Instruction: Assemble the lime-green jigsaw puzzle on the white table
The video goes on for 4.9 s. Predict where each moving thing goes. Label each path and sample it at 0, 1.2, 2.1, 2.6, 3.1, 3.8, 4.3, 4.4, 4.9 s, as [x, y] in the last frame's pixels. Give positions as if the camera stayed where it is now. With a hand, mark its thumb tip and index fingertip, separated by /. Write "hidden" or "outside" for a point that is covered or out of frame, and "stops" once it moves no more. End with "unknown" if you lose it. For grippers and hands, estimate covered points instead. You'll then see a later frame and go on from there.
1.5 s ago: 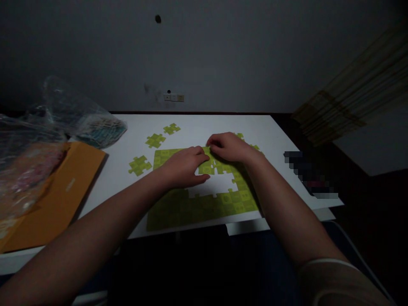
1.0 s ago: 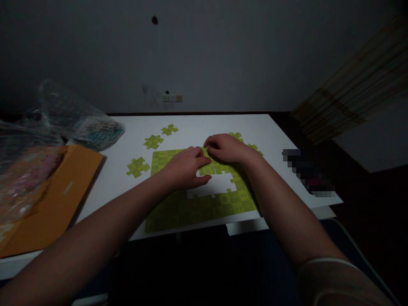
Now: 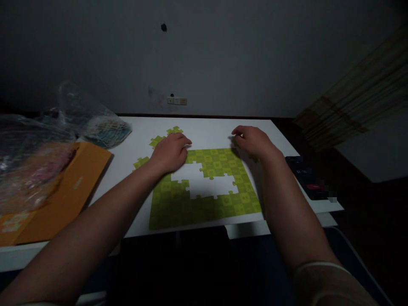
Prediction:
lime-green jigsaw piece: hidden [203, 152] [201, 153] [200, 156] [196, 158] [195, 156] [195, 151] stops
left hand: [184, 149]/[191, 145] [191, 151]/[196, 147] [190, 154]/[198, 147] [193, 154]/[198, 148] [193, 154]/[196, 153] [190, 146]/[196, 146] [189, 148]/[194, 141] [188, 148]/[194, 142] [193, 149]/[196, 146]
right hand: [237, 140]/[231, 136] [204, 150]/[210, 146] [204, 150]/[206, 150] [202, 153]/[204, 153] [200, 156]/[200, 155] [202, 159]/[200, 152] [202, 157]/[201, 153] stops

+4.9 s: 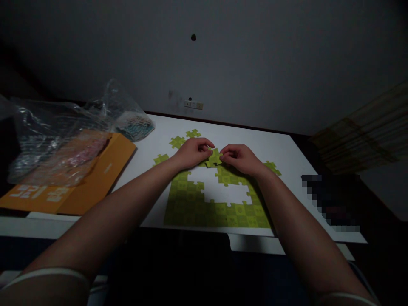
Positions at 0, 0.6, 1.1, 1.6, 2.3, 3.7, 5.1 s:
lime-green jigsaw piece: [214, 156] [215, 156] [214, 156] [215, 156] [238, 148] stops
lime-green jigsaw piece: [272, 168] [272, 168] [272, 168] [272, 168] hidden [217, 154] [217, 155]
left hand: [211, 152]/[214, 150] [211, 146]/[212, 152] [209, 147]/[213, 150] [210, 151]/[213, 149] [213, 165]/[219, 158] [217, 166]/[220, 146] [216, 166]/[219, 148]
right hand: [218, 160]/[220, 159] [220, 153]/[221, 154] [219, 155]/[222, 156] [220, 155]/[223, 156] [254, 145]/[253, 143] [223, 152]/[220, 150] [222, 152]/[220, 151]

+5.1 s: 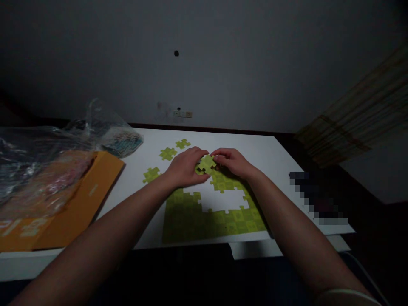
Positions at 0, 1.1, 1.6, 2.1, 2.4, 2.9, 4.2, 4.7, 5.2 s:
lime-green jigsaw piece: [207, 164] [203, 177] [195, 186] [196, 178] [207, 162] [236, 144] [242, 154] stops
lime-green jigsaw piece: [168, 154] [168, 154] [168, 154] [168, 154] [168, 154] hidden [173, 149] [170, 152] [195, 155]
left hand: [208, 174]/[209, 156] [194, 147]/[198, 151] [195, 156]/[201, 157] [195, 157]/[201, 158] [200, 159]/[204, 158] [181, 143]/[188, 139] [172, 157]/[170, 144] [172, 152]/[164, 149] [195, 154]/[192, 149]
right hand: [212, 160]/[210, 159] [210, 175]/[205, 169] [204, 183]/[197, 177] [205, 180]/[203, 173] [212, 158]/[214, 153] [242, 137]/[239, 136] [244, 152]/[241, 150] stops

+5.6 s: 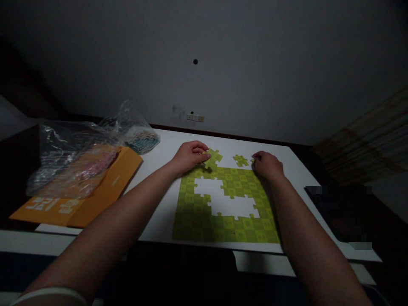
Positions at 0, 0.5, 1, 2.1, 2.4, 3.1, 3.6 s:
lime-green jigsaw piece: [213, 157] [211, 156] [203, 150] [217, 186] stops
left hand: [211, 158]/[207, 152] [210, 156]/[206, 148] [201, 149]/[199, 146] [218, 182]/[214, 180] [216, 182]/[213, 179] [219, 194]/[221, 183] [218, 199]/[223, 182]

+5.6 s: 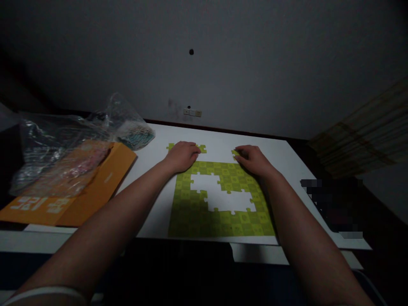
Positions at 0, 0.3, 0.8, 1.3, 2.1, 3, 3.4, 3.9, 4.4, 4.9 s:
lime-green jigsaw piece: [236, 153] [236, 154] [235, 153] [235, 153] [236, 151] [232, 152] [228, 152] [231, 151] [196, 178] [197, 178]
right hand: [236, 157]/[234, 150] [236, 155]/[234, 151] [234, 155]/[232, 150] [231, 156]/[231, 151] [231, 158]/[233, 142] [234, 149]/[238, 141] [233, 150]/[233, 145] [233, 152]/[233, 145] [197, 181]/[193, 174] [200, 177]/[191, 172]

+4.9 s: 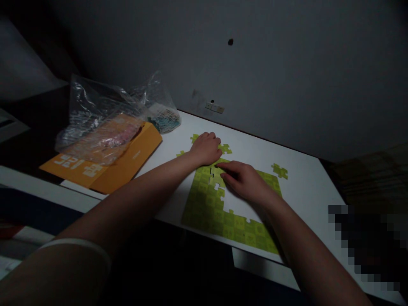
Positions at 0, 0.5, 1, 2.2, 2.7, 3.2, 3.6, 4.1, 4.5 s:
lime-green jigsaw piece: [217, 174] [217, 175] [221, 169] [236, 194] [247, 188] [266, 209] [260, 192] [249, 176] [247, 186]
right hand: [222, 174]/[213, 167] [218, 181]/[212, 171] [223, 171]/[224, 165] [232, 199]/[225, 186] [245, 194]/[238, 183] [267, 216]/[256, 199] [259, 197]/[250, 183] [252, 181]/[246, 168] [252, 189]/[244, 179]

